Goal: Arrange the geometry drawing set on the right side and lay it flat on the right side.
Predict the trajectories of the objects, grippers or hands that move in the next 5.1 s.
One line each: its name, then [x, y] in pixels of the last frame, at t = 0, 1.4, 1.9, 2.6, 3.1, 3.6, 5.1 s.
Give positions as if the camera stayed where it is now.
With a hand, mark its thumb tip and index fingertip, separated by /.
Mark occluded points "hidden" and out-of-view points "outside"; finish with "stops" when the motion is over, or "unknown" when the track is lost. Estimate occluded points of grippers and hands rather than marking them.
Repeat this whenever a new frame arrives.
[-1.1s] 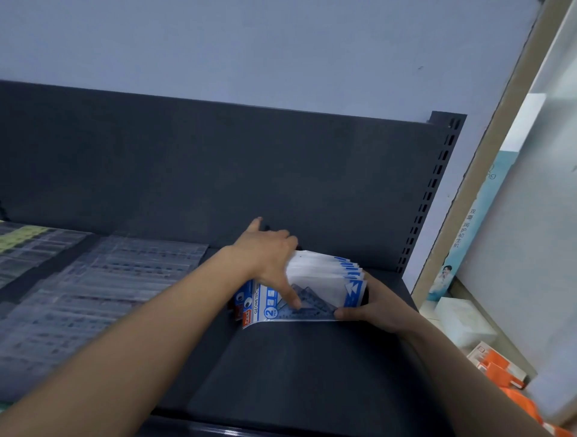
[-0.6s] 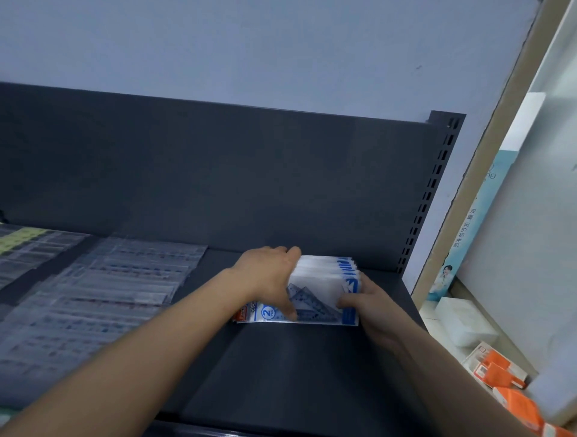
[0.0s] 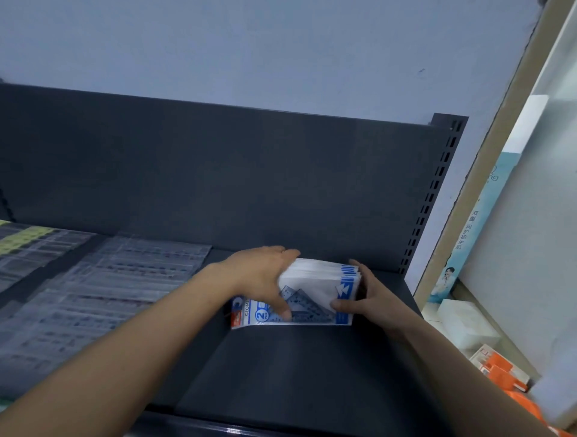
stack of blue-and-white geometry set packs: [301, 294] [310, 292] [311, 310] [309, 324] [303, 330] [308, 331] [308, 335]
left hand: [291, 317]/[296, 262] [292, 301]/[281, 240] [305, 288]/[298, 261] [306, 325]/[308, 291] [280, 316]/[268, 282] [266, 293]/[273, 281] [301, 374]/[284, 312]
right hand: [332, 311]/[345, 262] [339, 305]/[359, 252] [327, 280]/[330, 263] [318, 321]/[323, 291] [329, 340]/[337, 311] [347, 305]/[346, 286] [318, 357]/[328, 314]

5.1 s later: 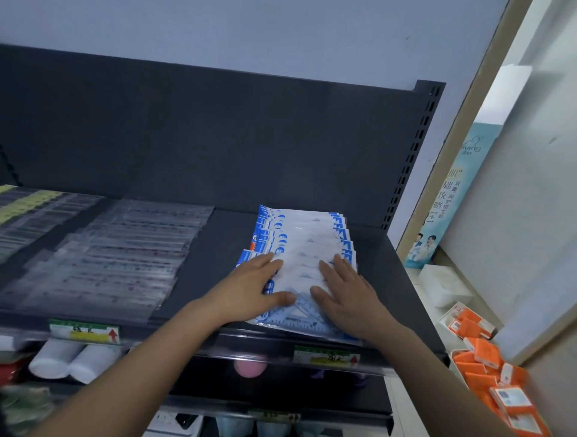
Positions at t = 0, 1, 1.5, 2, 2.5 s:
left hand: [299, 298]/[284, 256] [307, 243]/[300, 230] [296, 251]/[289, 229] [275, 257]/[267, 231] [271, 270]/[265, 244]
right hand: [313, 287]/[321, 257] [317, 238]/[321, 227] [319, 253]/[322, 234] [342, 262]/[334, 246] [333, 288]/[332, 268]

